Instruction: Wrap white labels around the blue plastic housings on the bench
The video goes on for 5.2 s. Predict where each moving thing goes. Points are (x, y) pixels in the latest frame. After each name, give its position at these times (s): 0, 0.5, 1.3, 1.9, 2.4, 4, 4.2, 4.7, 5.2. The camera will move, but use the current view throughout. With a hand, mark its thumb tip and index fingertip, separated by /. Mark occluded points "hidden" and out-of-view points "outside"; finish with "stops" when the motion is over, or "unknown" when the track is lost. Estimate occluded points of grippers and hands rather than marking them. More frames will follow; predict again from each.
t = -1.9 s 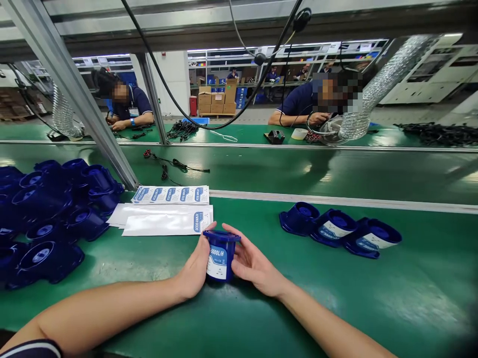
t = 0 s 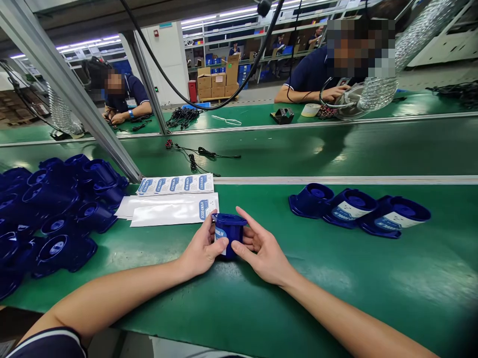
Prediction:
blue plastic housing: (229, 236) (232, 233) (276, 214) (296, 211) stops
blue plastic housing: hidden hidden hidden hidden hidden (160, 234) (248, 242) (249, 270) (240, 257)
white and blue printed label: (207, 209) (207, 209) (218, 224) (227, 237) hidden (231, 205) (247, 200) (250, 198) (244, 193)
white label backing sheet: (174, 212) (174, 212) (174, 212) (189, 228) (196, 220) (170, 206) stops
left hand: (229, 239)/(224, 211) (239, 262)/(216, 204) (205, 233)/(216, 201) (208, 237)/(217, 224) (203, 212)/(208, 209) (161, 241)/(149, 225) (235, 260)/(239, 252) (245, 301)/(243, 235) (249, 276)/(230, 229)
right hand: (232, 240)/(236, 207) (242, 235)/(233, 205) (269, 213)/(276, 194) (239, 231)/(231, 224) (243, 247)/(232, 252) (249, 237)/(241, 209) (270, 222)/(247, 202) (270, 241)/(256, 204) (257, 304)/(252, 205)

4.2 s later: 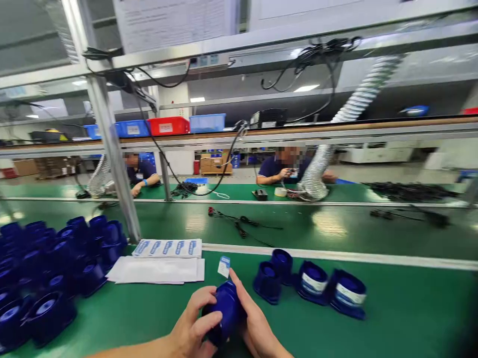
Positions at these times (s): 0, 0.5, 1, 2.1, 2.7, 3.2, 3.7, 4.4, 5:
blue plastic housing: (223, 312) (220, 341) (214, 325) (210, 296) (206, 296) stops
white and blue printed label: (224, 266) (224, 261) (221, 257) (229, 271) (219, 289) (217, 290) stops
left hand: (214, 342)/(213, 318) outside/(219, 302) (221, 352)/(209, 295) (220, 325)/(207, 277) (215, 315)/(210, 274) (217, 317)/(210, 275) stops
right hand: (238, 287)/(226, 270) (232, 300)/(231, 271) outside/(228, 272) (242, 289)/(239, 280) (230, 300)/(234, 308) unknown

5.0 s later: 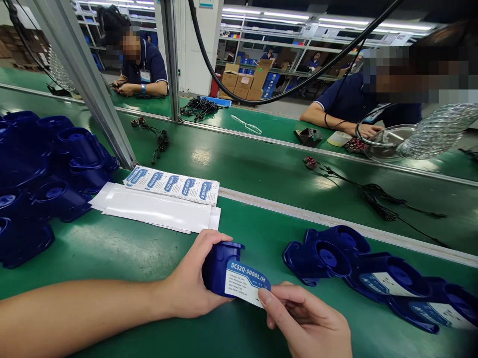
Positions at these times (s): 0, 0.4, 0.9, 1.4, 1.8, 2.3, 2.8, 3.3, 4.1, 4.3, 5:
blue plastic housing: (222, 267) (222, 268) (222, 268) (224, 271) (232, 285) (235, 286) (237, 280) (242, 261) (231, 279) (227, 282) (227, 289)
white and blue printed label: (247, 283) (247, 284) (247, 283) (246, 283) (249, 302) (246, 300) (246, 290) (250, 261) (237, 282) (233, 289) (233, 293)
left hand: (237, 298)/(234, 242) (238, 297)/(234, 242) (239, 297)/(235, 243) (236, 295)/(237, 247) (221, 297)/(246, 272) (224, 302)/(246, 271) (233, 293)/(235, 255) (233, 280)/(227, 234) (229, 299)/(231, 263) (223, 306)/(226, 267) (230, 317)/(227, 277)
right hand: (259, 288)/(264, 300) (259, 289)/(263, 300) (259, 288)/(262, 299) (265, 272)/(270, 260) (233, 285)/(239, 251) (221, 314)/(241, 262) (245, 282)/(245, 246) (247, 288)/(247, 250) (230, 301)/(235, 258) (227, 306)/(232, 263) (229, 315)/(231, 271)

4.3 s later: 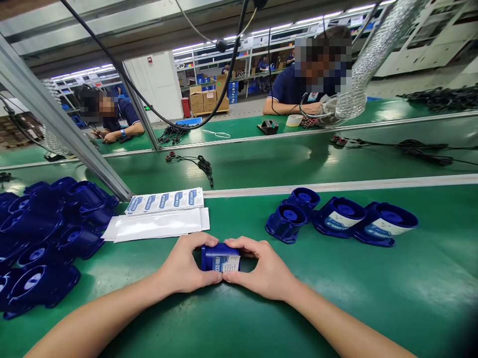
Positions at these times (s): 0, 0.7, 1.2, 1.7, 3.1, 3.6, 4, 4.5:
blue plastic housing: (220, 260) (219, 263) (220, 264) (220, 263) (222, 272) (223, 277) (223, 278) (219, 284)
white and blue printed label: (226, 264) (224, 265) (225, 265) (226, 266) (224, 278) (223, 277) (223, 285) (220, 285)
left hand: (220, 277)/(217, 248) (224, 280)/(218, 255) (226, 280)/(219, 258) (225, 281)/(216, 260) (223, 251)/(224, 233) (214, 252)/(220, 238) (212, 251)/(220, 241) (213, 255)/(220, 242)
right hand: (223, 277)/(222, 245) (223, 279)/(223, 251) (224, 279)/(225, 255) (225, 283)/(224, 256) (224, 266)/(226, 260) (212, 300)/(213, 270) (212, 276)/(211, 265) (214, 291)/(209, 268)

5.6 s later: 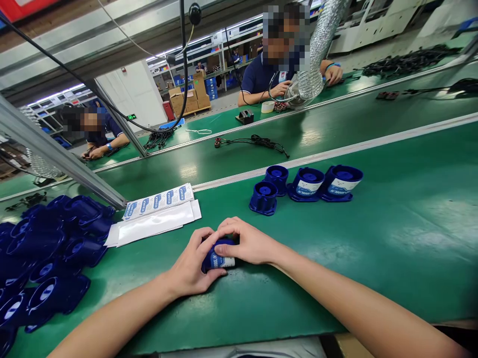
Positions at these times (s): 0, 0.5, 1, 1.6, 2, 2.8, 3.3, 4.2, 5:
blue plastic housing: (264, 197) (264, 197) (264, 197) (264, 197) (264, 197) (264, 197) (280, 200) (275, 201) (275, 201)
blue plastic housing: (219, 257) (218, 258) (209, 240) (204, 234) (207, 235) (222, 216) (245, 206) (315, 213) (315, 213)
white and blue printed label: (222, 261) (224, 265) (209, 245) (205, 243) (202, 236) hidden hidden (306, 204) (306, 204)
sheet of printed labels: (158, 201) (158, 201) (158, 201) (158, 201) (158, 201) (158, 201) (158, 201) (159, 204) (194, 218)
left hand: (222, 269)/(219, 233) (224, 281)/(218, 248) (191, 226)/(203, 212) (196, 229)/(206, 218) (204, 234)/(205, 216) (223, 257)/(212, 216) (222, 262)/(225, 235) (174, 215)/(171, 200) (179, 222)/(192, 225)
right hand: (214, 252)/(211, 244) (224, 238)/(213, 230) (213, 246)/(203, 233) (202, 249)/(202, 234) (203, 249)/(204, 234) (231, 204)/(235, 242) (236, 201)/(231, 192) (188, 191)/(195, 195) (220, 217)/(219, 219)

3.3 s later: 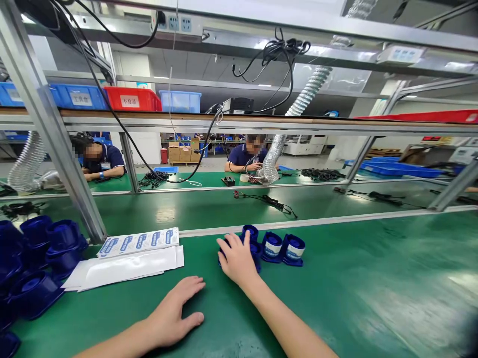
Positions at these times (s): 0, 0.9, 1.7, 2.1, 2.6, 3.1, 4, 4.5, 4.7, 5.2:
blue plastic housing: (226, 257) (277, 270) stops
sheet of printed labels: (139, 242) (141, 242) (178, 262) (161, 273) (162, 275) (163, 275) (166, 279) (162, 278) (161, 277) (157, 275)
left hand: (199, 318)/(205, 286) (157, 256)/(157, 240) (166, 264)/(176, 270) (179, 281)/(176, 289) (180, 286)/(178, 292) (171, 284)/(177, 285) (167, 291)/(165, 292) (158, 285)/(156, 290) (150, 283)/(148, 289) (149, 280)/(142, 281)
right hand: (219, 251)/(215, 241) (175, 234)/(180, 238) (205, 264)/(203, 267) (201, 280)/(201, 288) (204, 274)/(204, 284) (206, 273)/(208, 282) (194, 280)/(197, 290) stops

